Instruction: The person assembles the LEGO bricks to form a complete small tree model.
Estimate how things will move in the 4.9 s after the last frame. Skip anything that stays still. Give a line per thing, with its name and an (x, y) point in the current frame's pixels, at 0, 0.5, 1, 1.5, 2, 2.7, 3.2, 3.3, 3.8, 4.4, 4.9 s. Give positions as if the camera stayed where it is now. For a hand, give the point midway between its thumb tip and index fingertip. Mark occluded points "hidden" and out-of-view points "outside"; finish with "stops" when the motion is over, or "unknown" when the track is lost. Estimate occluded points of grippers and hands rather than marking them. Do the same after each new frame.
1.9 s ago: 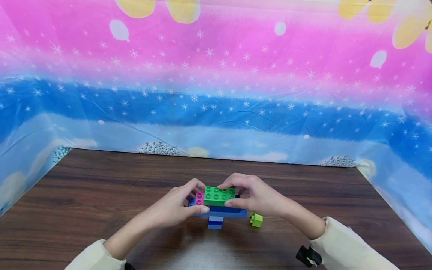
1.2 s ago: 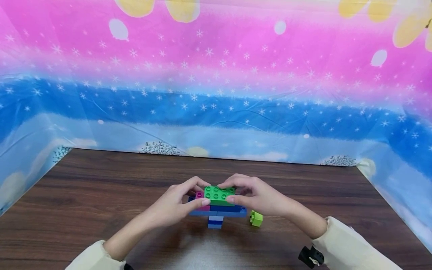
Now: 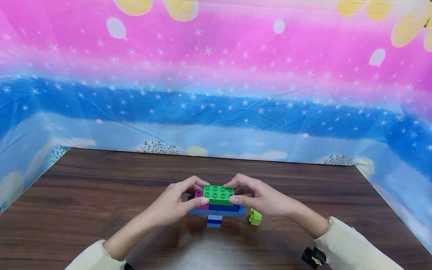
right hand: (224, 191) (224, 192) (224, 192) (223, 192) (223, 192) (224, 193) (224, 191) (224, 190) (238, 193) (246, 210) (246, 213)

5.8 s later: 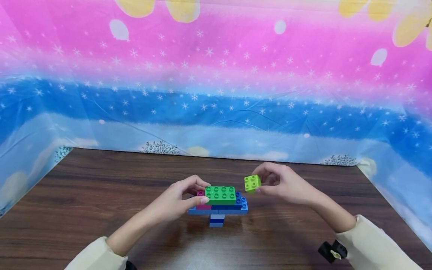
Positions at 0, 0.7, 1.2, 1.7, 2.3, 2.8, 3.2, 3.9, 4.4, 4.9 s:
small lime green LEGO brick: (252, 184) (227, 182) (221, 188) stops
left hand: (205, 191) (205, 191) (205, 191) (206, 191) (213, 185) (214, 185) (214, 185) (213, 186) (208, 190) (197, 201)
right hand: (249, 182) (226, 180) (222, 186) (221, 188) (221, 188) (222, 188) (222, 189) (223, 189) (225, 189) (232, 200)

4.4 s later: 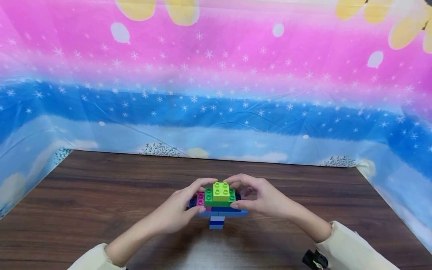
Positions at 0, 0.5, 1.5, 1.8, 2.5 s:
multicolored LEGO tree model: (218, 208) (218, 208) (226, 197) (229, 195) (232, 198)
small lime green LEGO brick: (221, 191) (221, 192) (229, 174) (231, 171) (231, 177)
left hand: (208, 191) (197, 202) (202, 191) (205, 191) (210, 192)
right hand: (224, 190) (232, 201) (241, 190) (245, 193) (245, 195)

